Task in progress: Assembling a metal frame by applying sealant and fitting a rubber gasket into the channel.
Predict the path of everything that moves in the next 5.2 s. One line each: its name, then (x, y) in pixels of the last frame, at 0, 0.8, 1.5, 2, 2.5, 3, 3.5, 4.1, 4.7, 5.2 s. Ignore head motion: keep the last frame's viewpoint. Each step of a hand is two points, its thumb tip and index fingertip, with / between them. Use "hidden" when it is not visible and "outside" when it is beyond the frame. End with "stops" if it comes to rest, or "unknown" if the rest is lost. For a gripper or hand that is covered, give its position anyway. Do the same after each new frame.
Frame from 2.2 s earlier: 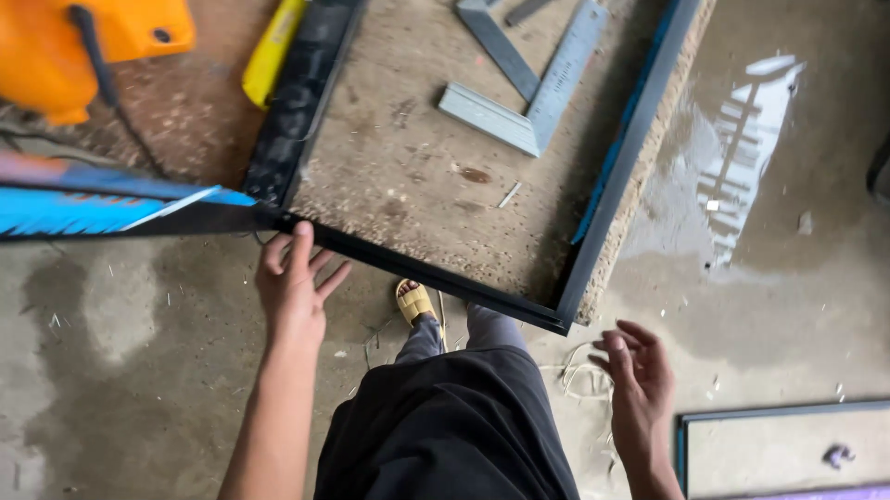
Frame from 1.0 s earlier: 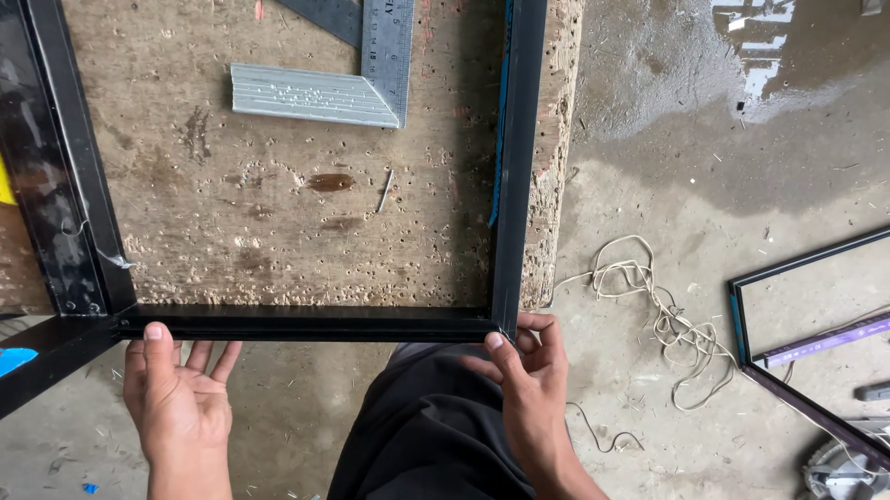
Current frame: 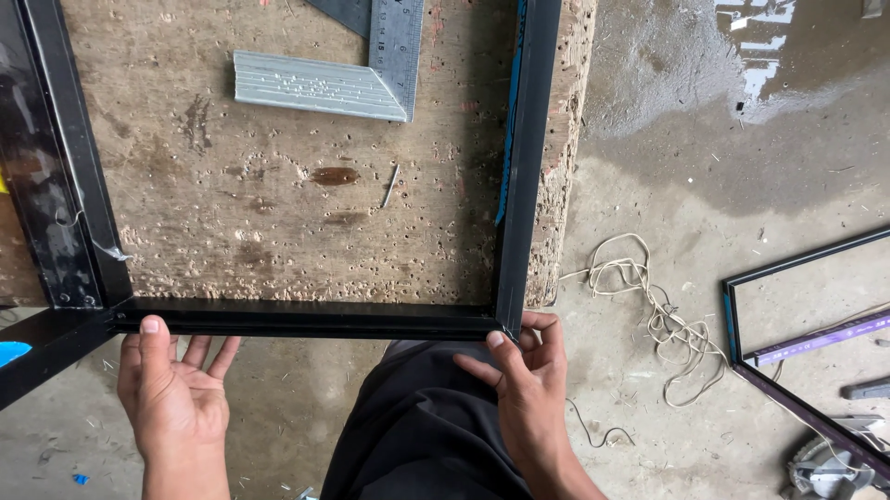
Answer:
black metal frame: (313, 318) (311, 316) (331, 308) (324, 304) (326, 298) (317, 307) (314, 309) (319, 310) (333, 306) (318, 296)
left hand: (149, 316)/(158, 337) (152, 315)/(160, 332) (152, 318)/(153, 321) (101, 332)/(129, 331) (111, 323)/(135, 328) (140, 312)/(152, 316) (156, 313)/(167, 311) (165, 310)/(172, 311) (163, 315)/(166, 317) (128, 327)/(145, 319)

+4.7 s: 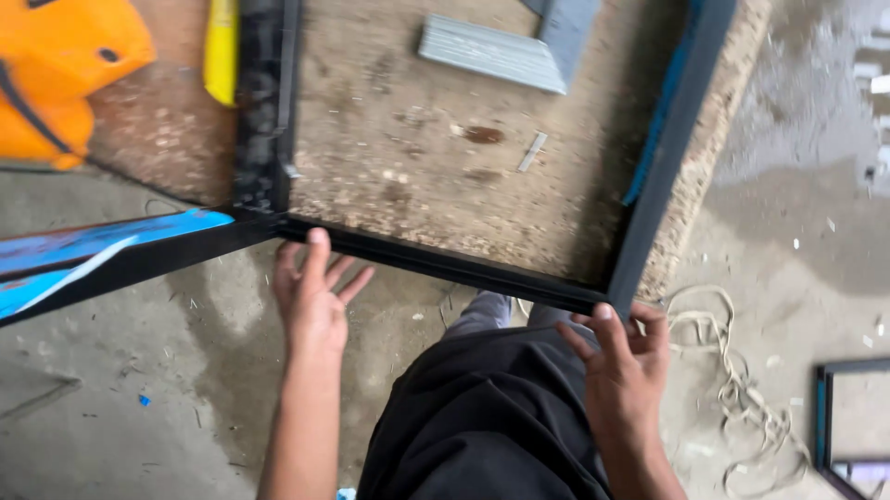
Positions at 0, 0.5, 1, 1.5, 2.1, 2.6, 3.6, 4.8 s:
black metal frame: (445, 267) (424, 259) (408, 276) (350, 246) (374, 244) (412, 265) (451, 261) (451, 261)
left hand: (314, 235)/(308, 242) (293, 234)/(295, 238) (270, 254)/(277, 244) (260, 237)/(222, 226) (265, 222)/(212, 217) (264, 217)/(208, 215) (316, 278)/(308, 267) (663, 392)/(657, 370)
right hand: (604, 314)/(628, 312) (598, 307)/(620, 314) (554, 316)/(581, 314) (306, 264)/(300, 252) (316, 253)/(313, 249) (324, 284)/(314, 257) (615, 412)/(609, 406) (856, 141)/(839, 135)

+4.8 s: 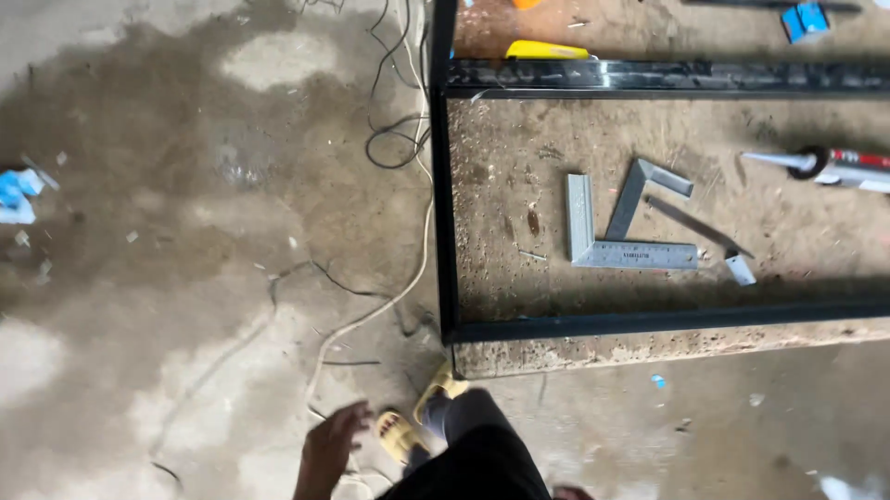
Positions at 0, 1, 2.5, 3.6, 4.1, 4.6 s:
black metal frame: (445, 215) (461, 206) (460, 206) (465, 198) (467, 208) (468, 208)
left hand: (358, 405)/(369, 400) (468, 243)/(452, 247) (467, 246)/(450, 249) (470, 245)/(452, 245) (400, 351)/(395, 349) outside
right hand: (558, 478)/(558, 467) (455, 111)/(467, 120) (453, 106)/(470, 117) (453, 104)/(474, 113) (461, 92)/(479, 115) (456, 105)/(470, 117)

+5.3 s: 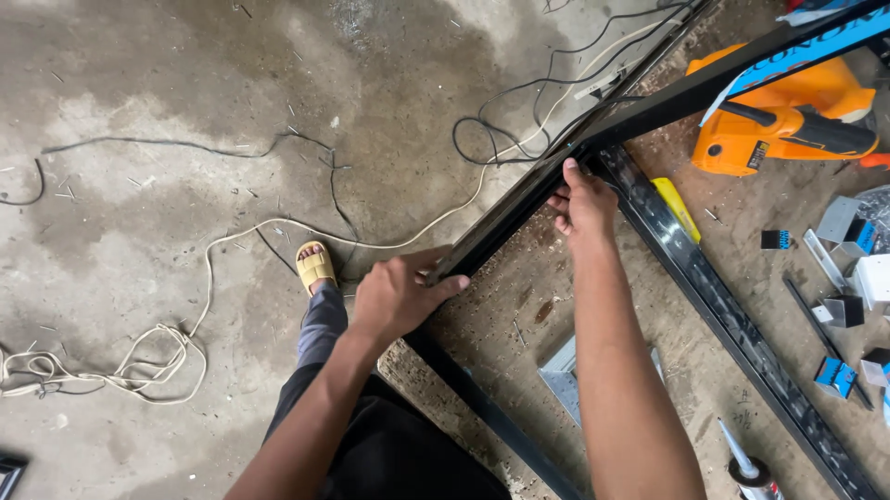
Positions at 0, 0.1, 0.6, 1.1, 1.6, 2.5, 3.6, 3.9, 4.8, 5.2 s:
black metal frame: (498, 233) (497, 234) (498, 234) (496, 235) (499, 232) (495, 235) (482, 243) (482, 243) (496, 235) (494, 228)
left hand: (458, 284)/(442, 255) (463, 286)/(453, 255) (455, 286)/(451, 256) (455, 285)/(452, 256) (457, 287)/(454, 256) (456, 290)/(453, 259) (244, 421)/(237, 420) (250, 492)/(252, 490) (509, 223)/(497, 203) (518, 218)/(513, 200)
right hand: (567, 159)/(571, 181) (567, 159)/(571, 182) (566, 160)/(570, 180) (568, 160)/(571, 179) (572, 157)/(571, 178) (574, 157)/(568, 177) (558, 370)/(560, 361) (540, 328)/(539, 305) (566, 250)/(551, 181) (565, 242)/(548, 179)

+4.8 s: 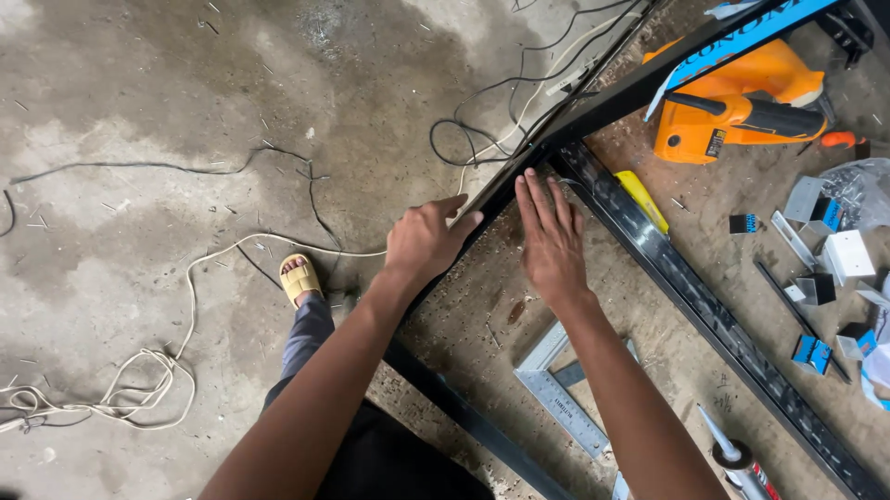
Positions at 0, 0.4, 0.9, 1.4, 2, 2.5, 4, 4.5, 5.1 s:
left hand: (478, 224)/(467, 204) (487, 219)/(483, 200) (483, 221)/(479, 205) (444, 260)/(441, 245) (450, 269)/(447, 246) (447, 271)/(445, 248) (378, 323)/(365, 301) (405, 320)/(389, 307) (404, 319)/(391, 307)
right hand: (541, 246)/(519, 179) (539, 238)/(516, 178) (542, 243)/(519, 178) (545, 237)/(545, 224) (536, 167)/(544, 177) (535, 165)/(543, 177) (544, 165)/(553, 177) (531, 168)/(541, 176) (532, 177)/(539, 180)

